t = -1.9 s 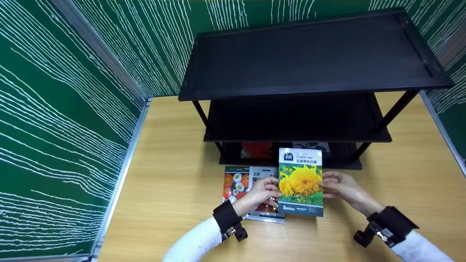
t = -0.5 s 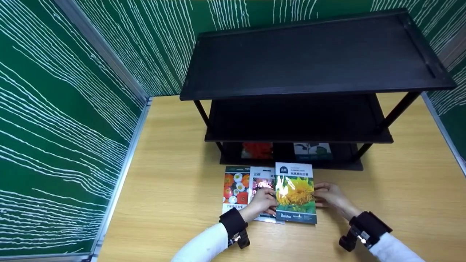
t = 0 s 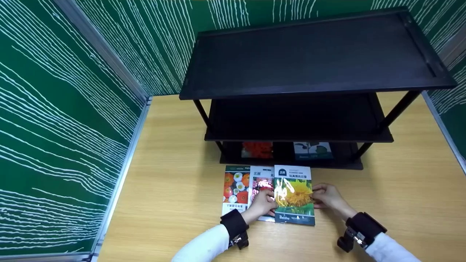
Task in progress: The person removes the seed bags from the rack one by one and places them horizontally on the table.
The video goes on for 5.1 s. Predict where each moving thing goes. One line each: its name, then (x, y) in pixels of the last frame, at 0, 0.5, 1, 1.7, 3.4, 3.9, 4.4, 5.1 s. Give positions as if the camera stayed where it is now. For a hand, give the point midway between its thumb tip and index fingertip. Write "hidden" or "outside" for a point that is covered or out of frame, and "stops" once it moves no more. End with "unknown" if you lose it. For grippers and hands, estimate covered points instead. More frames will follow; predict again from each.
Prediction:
red flower seed bag: (257, 148) (257, 148) (257, 148) (257, 148) (257, 148) (259, 148) (260, 148) (266, 150)
left hand: (286, 200) (285, 200) (283, 197) (273, 176) (253, 134) unknown
right hand: (320, 191) (320, 192) (321, 190) (306, 171) (286, 140) (281, 140) (288, 139) (294, 145)

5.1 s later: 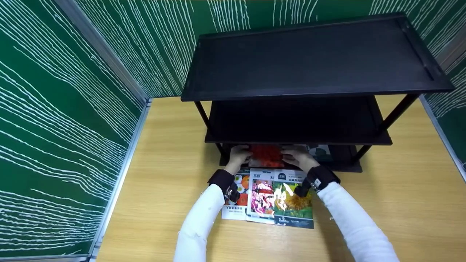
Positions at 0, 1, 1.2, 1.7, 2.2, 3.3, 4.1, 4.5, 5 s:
red flower seed bag: (266, 153) (277, 159) (280, 161) (287, 166) (295, 171) (315, 184) (321, 195) (320, 199) (320, 201)
left hand: (260, 149) (270, 158) (273, 160) (280, 166) (288, 171) (306, 186) (311, 198) (311, 201) (311, 204)
right hand: (293, 148) (306, 157) (307, 160) (316, 166) (324, 172) (346, 190) (349, 203) (348, 206) (350, 210)

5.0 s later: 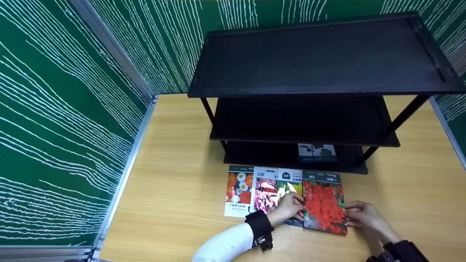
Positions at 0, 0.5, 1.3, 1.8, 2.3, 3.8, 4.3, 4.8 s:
left hand: (315, 204) (314, 204) (312, 202) (308, 186) (310, 172) unknown
right hand: (354, 211) (354, 211) (355, 210) (357, 194) (357, 177) (345, 140) unknown

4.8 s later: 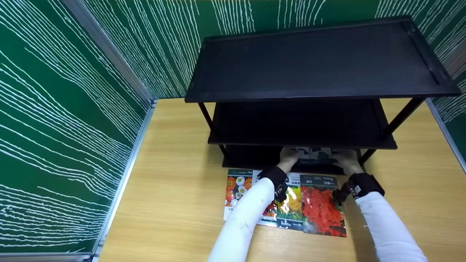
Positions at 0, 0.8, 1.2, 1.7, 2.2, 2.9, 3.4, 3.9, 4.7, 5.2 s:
purple leaf seed bag: (315, 153) (313, 153) (313, 154) (315, 155) (318, 158) (325, 164) (331, 171) (337, 178) (342, 193) (344, 201)
left hand: (307, 150) (305, 154) (305, 155) (308, 158) (309, 162) (317, 170) (323, 178) (327, 187) (332, 202) (333, 208)
right hand: (344, 150) (342, 154) (341, 156) (346, 160) (347, 166) (356, 175) (361, 182) (371, 192) (373, 209) (376, 219)

